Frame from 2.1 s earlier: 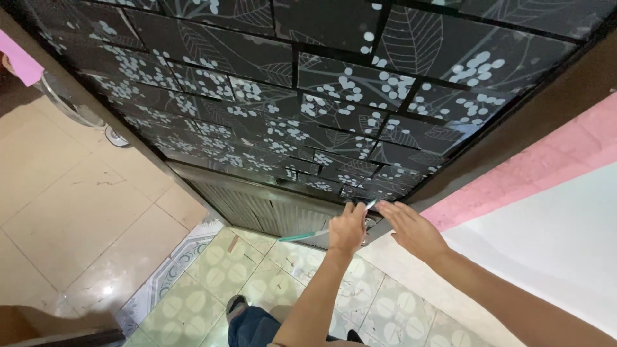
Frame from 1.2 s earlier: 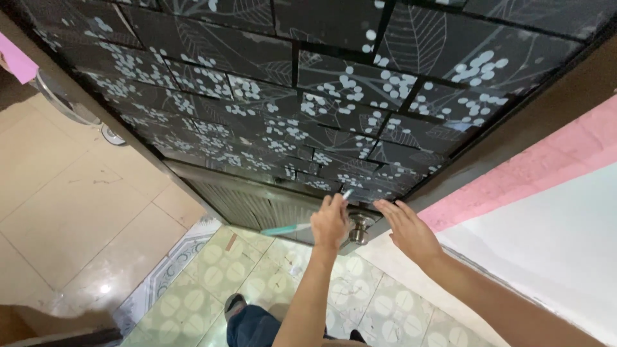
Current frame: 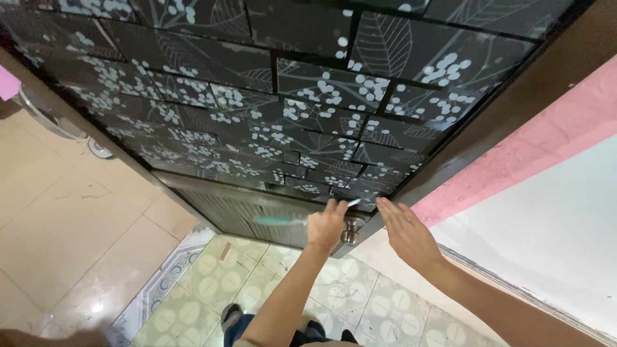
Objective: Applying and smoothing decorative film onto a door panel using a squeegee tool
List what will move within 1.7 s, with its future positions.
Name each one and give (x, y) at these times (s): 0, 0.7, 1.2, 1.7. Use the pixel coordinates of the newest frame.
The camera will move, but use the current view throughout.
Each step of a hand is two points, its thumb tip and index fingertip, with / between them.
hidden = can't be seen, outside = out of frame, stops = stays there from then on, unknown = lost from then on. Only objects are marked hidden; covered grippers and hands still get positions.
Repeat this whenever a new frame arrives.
teal and white plastic clothes hanger: (307, 219) (309, 220) (321, 215) (322, 213)
left hand: (341, 211)/(344, 209) (344, 211)/(345, 208) (354, 214)/(358, 210) (356, 214)/(360, 211)
right hand: (390, 224)/(379, 206) (399, 221)/(382, 204) (404, 220)/(382, 203) (405, 219)/(383, 205)

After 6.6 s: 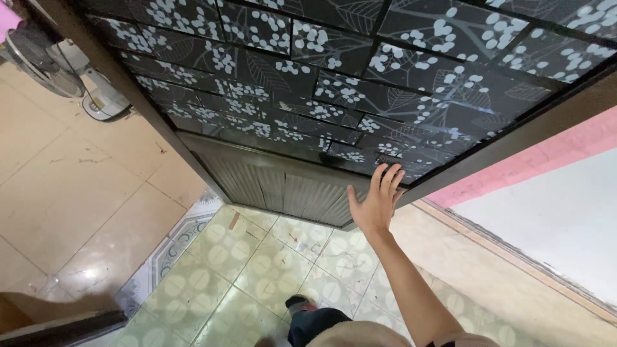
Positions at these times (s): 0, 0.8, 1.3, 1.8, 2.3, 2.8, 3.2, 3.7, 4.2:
teal and white plastic clothes hanger: hidden hidden (370, 237) (400, 223) (400, 225) (402, 225) (388, 231) (326, 210) (364, 195)
right hand: (350, 188)/(384, 163) (414, 183)/(480, 184) (415, 182)/(464, 172) (414, 183)/(445, 173) (412, 187)/(439, 175) (413, 185)/(441, 173) (416, 183)/(441, 170) (419, 180)/(447, 168) (426, 169)/(437, 171)

